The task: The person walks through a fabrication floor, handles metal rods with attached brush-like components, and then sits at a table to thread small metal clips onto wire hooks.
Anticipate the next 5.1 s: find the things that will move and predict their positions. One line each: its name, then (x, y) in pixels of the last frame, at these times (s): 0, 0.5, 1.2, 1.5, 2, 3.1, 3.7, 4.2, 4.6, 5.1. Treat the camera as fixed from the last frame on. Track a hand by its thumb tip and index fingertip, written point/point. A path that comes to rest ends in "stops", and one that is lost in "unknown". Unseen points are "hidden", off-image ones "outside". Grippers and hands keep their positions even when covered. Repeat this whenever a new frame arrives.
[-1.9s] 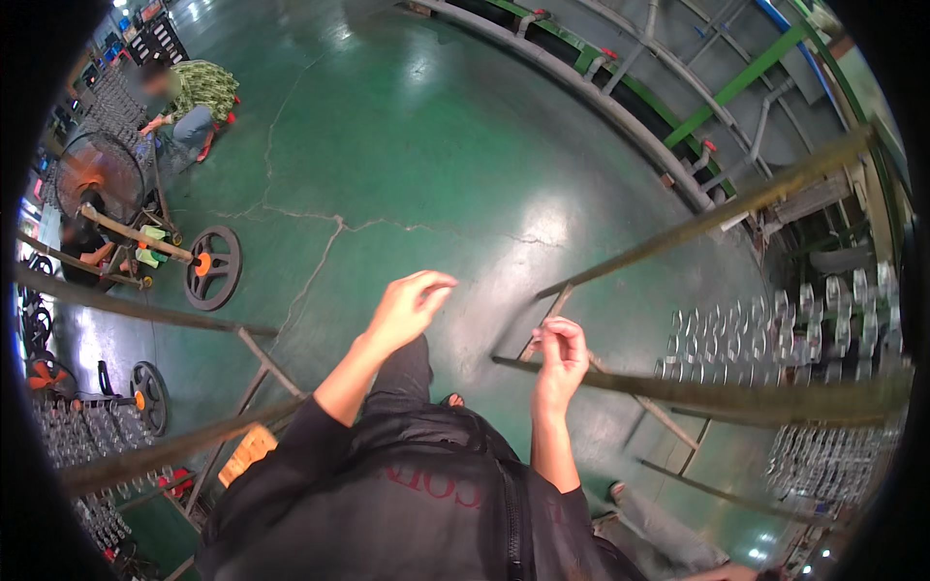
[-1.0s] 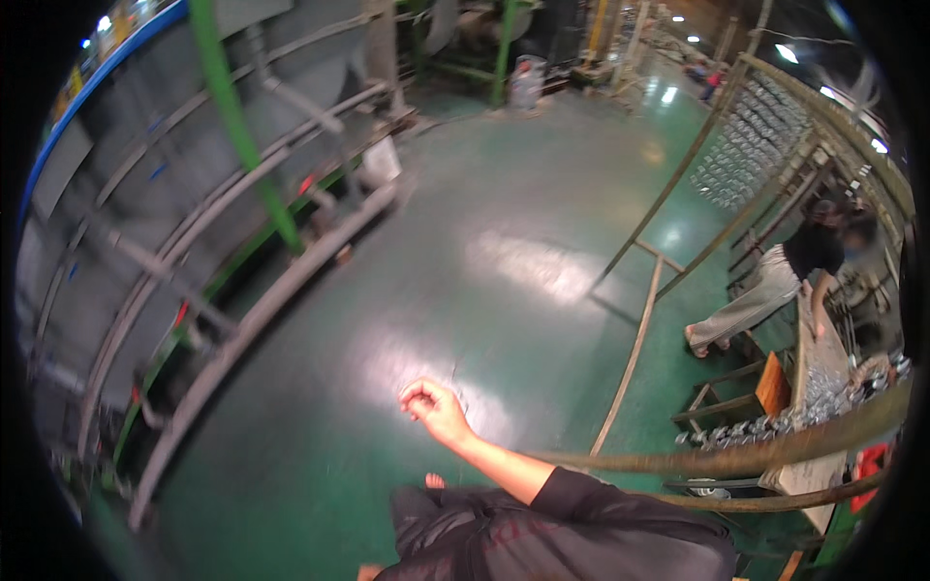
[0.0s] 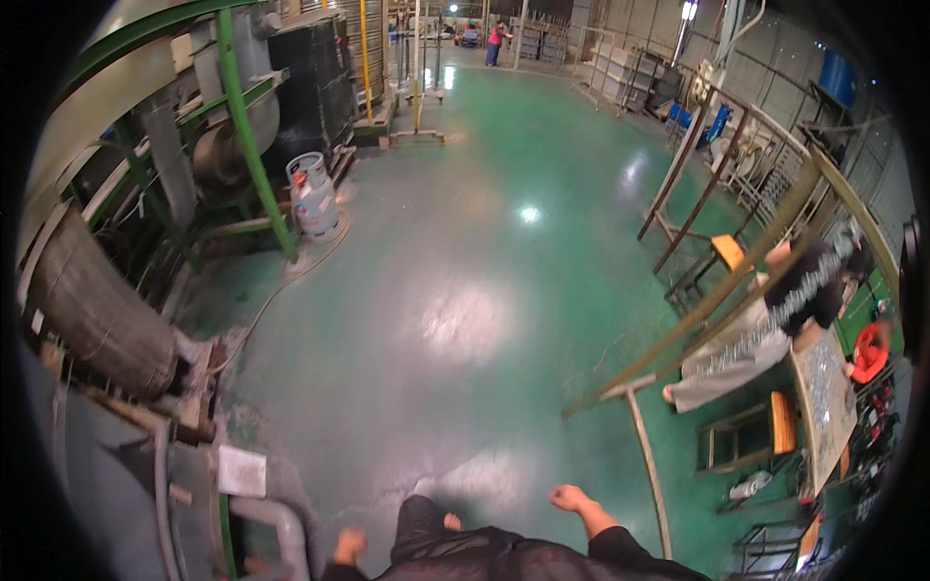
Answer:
left hand: (360, 535)/(354, 532) (379, 235)/(376, 239) (419, 184)/(414, 188) (483, 80)/(482, 82) (468, 113)/(464, 116) (514, 54)/(512, 55) (519, 59)/(517, 59) (538, 51)/(538, 51) (532, 55)/(532, 55) (540, 44)/(537, 42)
right hand: (551, 498)/(555, 497) (527, 294)/(532, 299) (513, 119)/(513, 120) (530, 122)/(531, 125) (523, 80)/(524, 80) (542, 71)/(543, 72) (538, 52)/(537, 52) (550, 53)/(550, 53) (547, 51)/(547, 51) (547, 46)/(548, 45)

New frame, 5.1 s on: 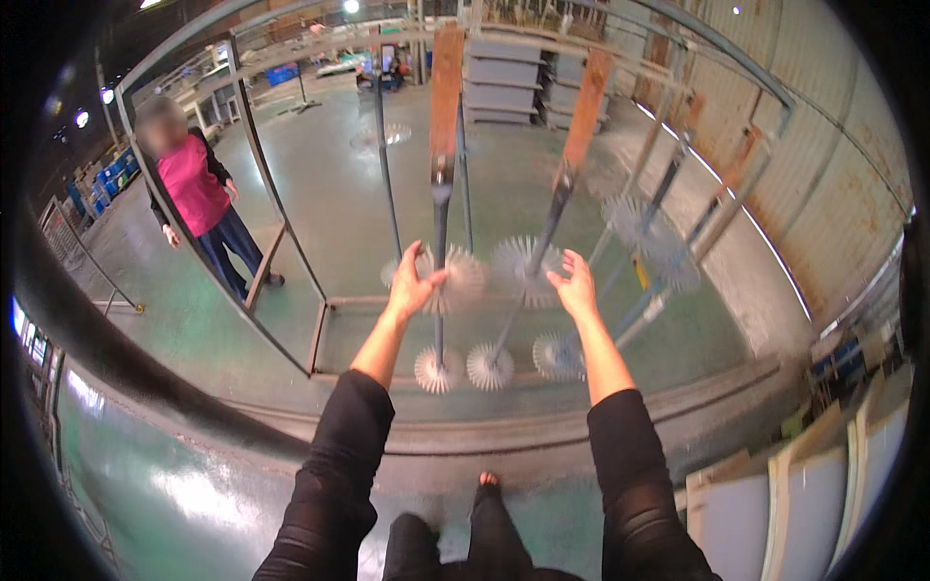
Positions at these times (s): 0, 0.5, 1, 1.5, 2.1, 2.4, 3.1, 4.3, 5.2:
hooked metal rod with two spoked discs: (440, 276) (461, 300) (407, 323) outside hidden hidden hidden hidden hidden
hooked metal rod with two spoked discs: (530, 272) (545, 288) (543, 290) (490, 378) outside hidden hidden hidden hidden
left hand: (444, 272)/(416, 241) (463, 233)/(458, 250) (390, 248)/(387, 273) (247, 548)/(265, 576) unknown
right hand: (548, 273)/(566, 250) (540, 233)/(541, 241) (543, 219)/(544, 227) (499, 292)/(503, 282) unknown

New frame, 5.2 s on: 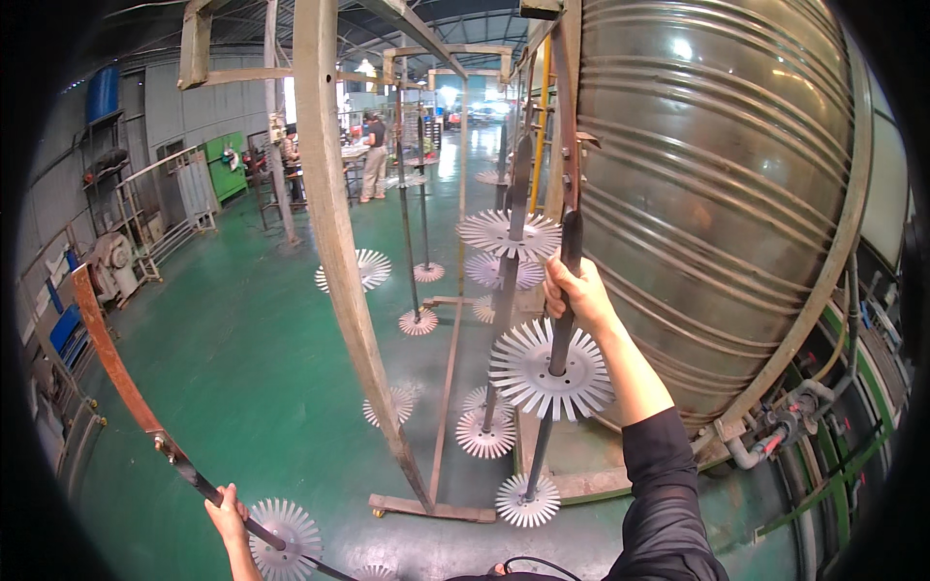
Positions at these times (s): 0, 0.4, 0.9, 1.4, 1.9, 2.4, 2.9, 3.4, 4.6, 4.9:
hooked metal rod with two spoked discs: (280, 545) (292, 564) (272, 549) (243, 490) (265, 404) (275, 340) (309, 275) (396, 239) (456, 214) (462, 222)
hooked metal rod with two spoked discs: (555, 370) (522, 390) (508, 386) stops
hooked metal rod with two spoked discs: (356, 272) (356, 272) (356, 272) (356, 272) (356, 272) (387, 283) (378, 245) (373, 231) stops
left hand: (228, 484)/(224, 502) (235, 508)/(233, 528) (232, 502)/(231, 522) (253, 445)/(256, 449) (306, 300)/(312, 286) (387, 231)/(384, 218) (386, 203)/(384, 195) (381, 198)/(381, 193) (371, 205)/(371, 201) (375, 205)/(379, 199)
right hand: (551, 260)/(555, 280) (519, 293)/(528, 309) (528, 311)/(537, 293) (217, 451)/(231, 427) (293, 375)/(299, 379) (326, 336)/(335, 344) (370, 265)/(376, 271) (455, 206)/(460, 211) (522, 162)/(516, 163) (529, 178)/(524, 180)

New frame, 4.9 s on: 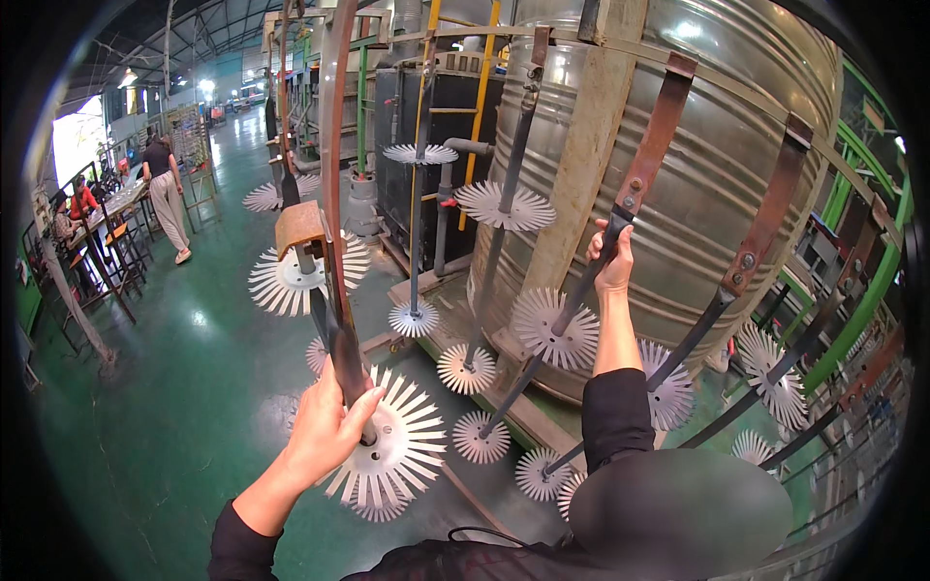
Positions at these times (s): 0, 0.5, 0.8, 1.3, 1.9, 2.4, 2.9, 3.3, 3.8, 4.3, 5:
hooked metal rod with two spoked discs: (557, 330) (565, 337) (566, 387) hidden hidden hidden hidden hidden hidden hidden hidden
hooked metal rod with two spoked discs: (369, 436) (380, 439) (406, 445) hidden hidden hidden hidden hidden hidden hidden hidden
left hand: (376, 393)/(360, 365) (390, 392)/(378, 373) (400, 397)/(385, 348) outside unknown
right hand: (632, 227)/(597, 221) (619, 253)/(636, 239) (618, 504)/(657, 476) unknown

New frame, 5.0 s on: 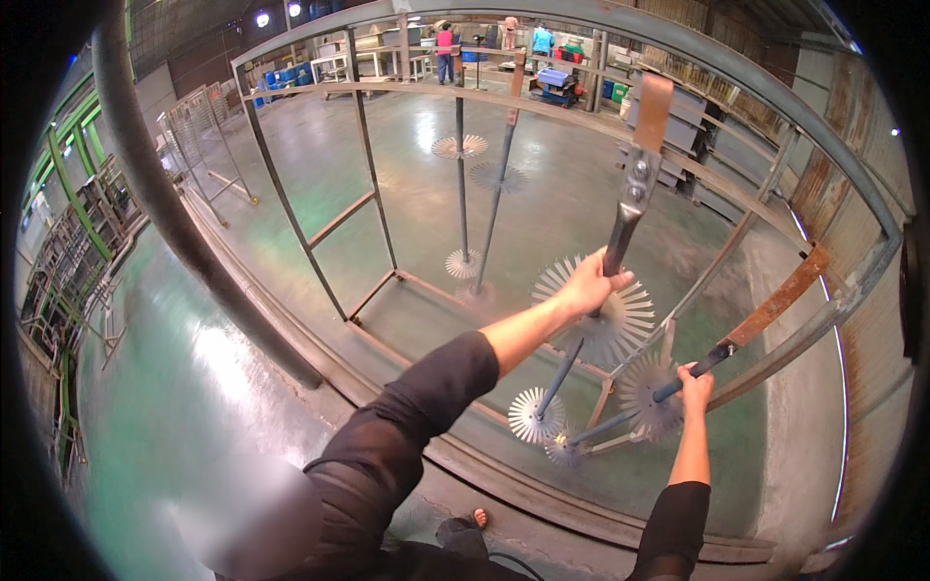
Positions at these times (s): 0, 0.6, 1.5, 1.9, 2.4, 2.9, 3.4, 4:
hooked metal rod with two spoked discs: (593, 308) (346, 383) outside hidden hidden hidden hidden hidden
hooked metal rod with two spoked discs: (655, 397) (625, 400) (552, 357) (565, 356) (444, 411) (206, 482) (132, 498) hidden
left hand: (632, 278)/(623, 270) (342, 345)/(336, 350) outside unknown
right hand: (682, 365)/(687, 367) (645, 366)/(653, 364) (539, 319)/(543, 312) (554, 320)/(559, 311) (409, 391)/(409, 381) (169, 472)/(167, 466) (114, 496)/(113, 490) unknown

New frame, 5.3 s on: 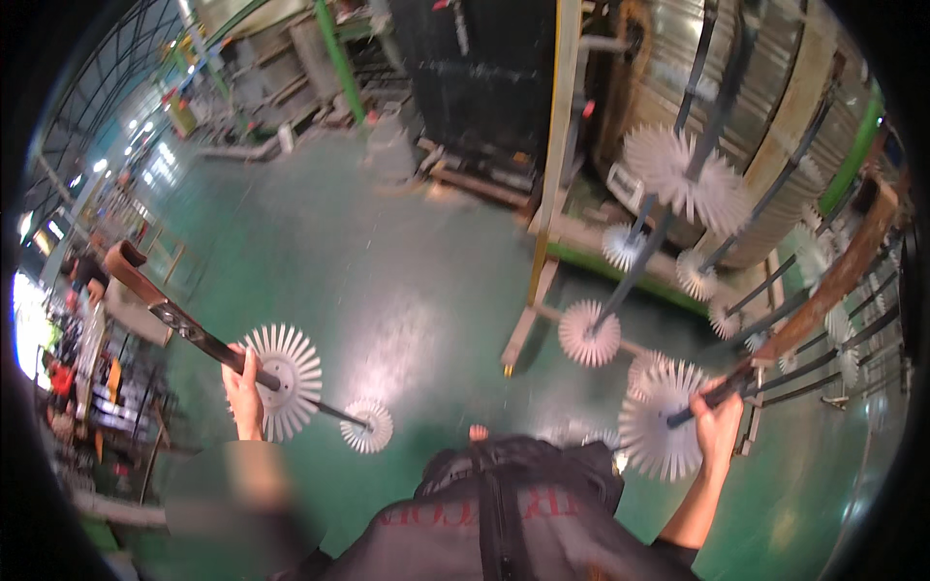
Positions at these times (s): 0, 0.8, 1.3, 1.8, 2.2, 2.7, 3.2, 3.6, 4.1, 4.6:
hooked metal rod with two spoked discs: (275, 382) (424, 96) (526, 49) (613, 27) (629, 21) (624, 34) (633, 38) stops
hooked metal rod with two spoked discs: (670, 421) (534, 405) (497, 347) (481, 299) (456, 297) (464, 286) (473, 315) (483, 371) (517, 430) (625, 398)
hooked metal rod with two spoked discs: (686, 177) (686, 177) (686, 177) (686, 177) (686, 177) (686, 177) (686, 177) (739, 199) (785, 256) (787, 251)
left hand: (245, 353)/(242, 357) (442, 65)/(439, 68) (569, 27)/(561, 36) (664, 15)/(654, 18) (683, 12)/(674, 13) (673, 26)/(668, 30) outside (775, 121)/(777, 107) (844, 198)/(836, 180) (842, 203)/(837, 186)
right hand: (696, 404)/(706, 400) (591, 407)/(604, 408) (546, 356)/(555, 359) (509, 314)/(513, 318) (480, 317)/(484, 320) (489, 301)/(489, 306) (492, 338)/(494, 343) (512, 404)/(514, 415) (546, 466)/(546, 476) (663, 421)/(669, 430)

